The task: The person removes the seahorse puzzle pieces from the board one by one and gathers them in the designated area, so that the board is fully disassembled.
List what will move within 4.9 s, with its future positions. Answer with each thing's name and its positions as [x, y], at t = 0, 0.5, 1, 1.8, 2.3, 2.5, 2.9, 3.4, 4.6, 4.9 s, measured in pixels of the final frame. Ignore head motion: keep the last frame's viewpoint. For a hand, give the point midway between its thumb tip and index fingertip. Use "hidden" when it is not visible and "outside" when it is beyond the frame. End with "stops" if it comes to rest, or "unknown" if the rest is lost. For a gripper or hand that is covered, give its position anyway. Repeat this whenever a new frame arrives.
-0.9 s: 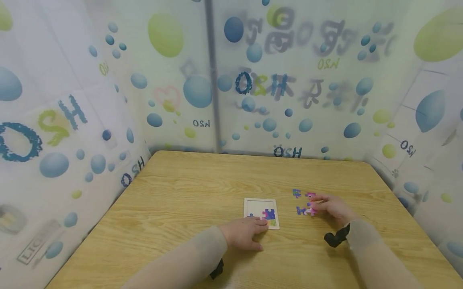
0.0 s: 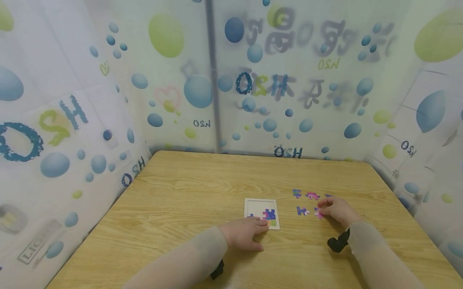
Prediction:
right hand: [315, 208] [299, 201] [267, 204] [262, 213] stops

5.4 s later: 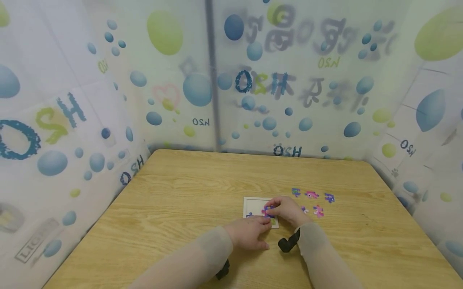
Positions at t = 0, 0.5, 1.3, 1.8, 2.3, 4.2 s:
blue-purple puzzle piece with pink edge: [268, 212] [268, 211] [268, 211] [268, 208] [273, 205] [334, 212]
right hand: [262, 210] [262, 209] [264, 209] [264, 206] [269, 203] [329, 212]

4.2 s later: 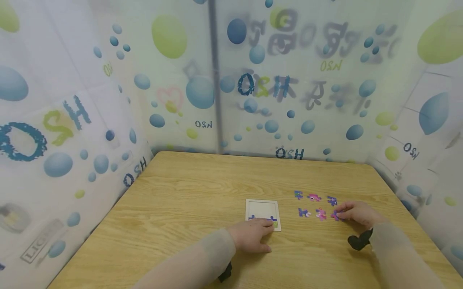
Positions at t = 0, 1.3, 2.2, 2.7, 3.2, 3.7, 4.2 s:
right hand: [332, 215] [271, 210] [269, 218] [269, 218] [269, 218] [257, 214] [248, 220]

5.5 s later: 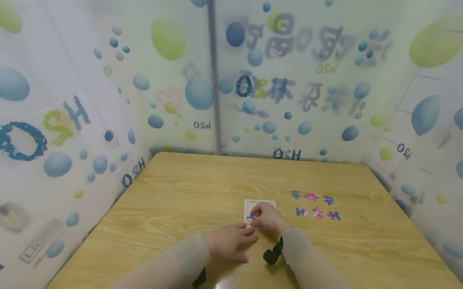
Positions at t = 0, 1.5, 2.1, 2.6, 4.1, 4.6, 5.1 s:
blue and peach corner puzzle piece: [251, 219] [251, 218] [251, 218] [252, 218] [263, 211] [274, 213] [288, 214]
right hand: [247, 220] [248, 218] [247, 216] [247, 216] [259, 207] [270, 208] [284, 212]

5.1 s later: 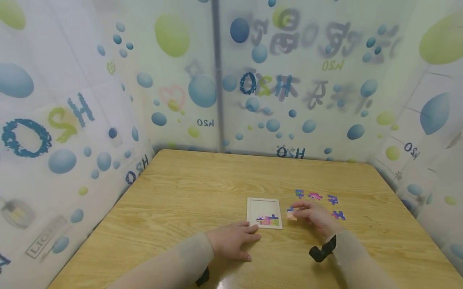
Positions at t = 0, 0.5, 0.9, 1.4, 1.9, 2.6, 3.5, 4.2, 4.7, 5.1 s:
blue and peach corner puzzle piece: [292, 214] [302, 217] [306, 222] [308, 227] [309, 227] hidden [310, 225] stops
right hand: [287, 211] [297, 214] [302, 219] [305, 224] [308, 225] [280, 211] [257, 219] stops

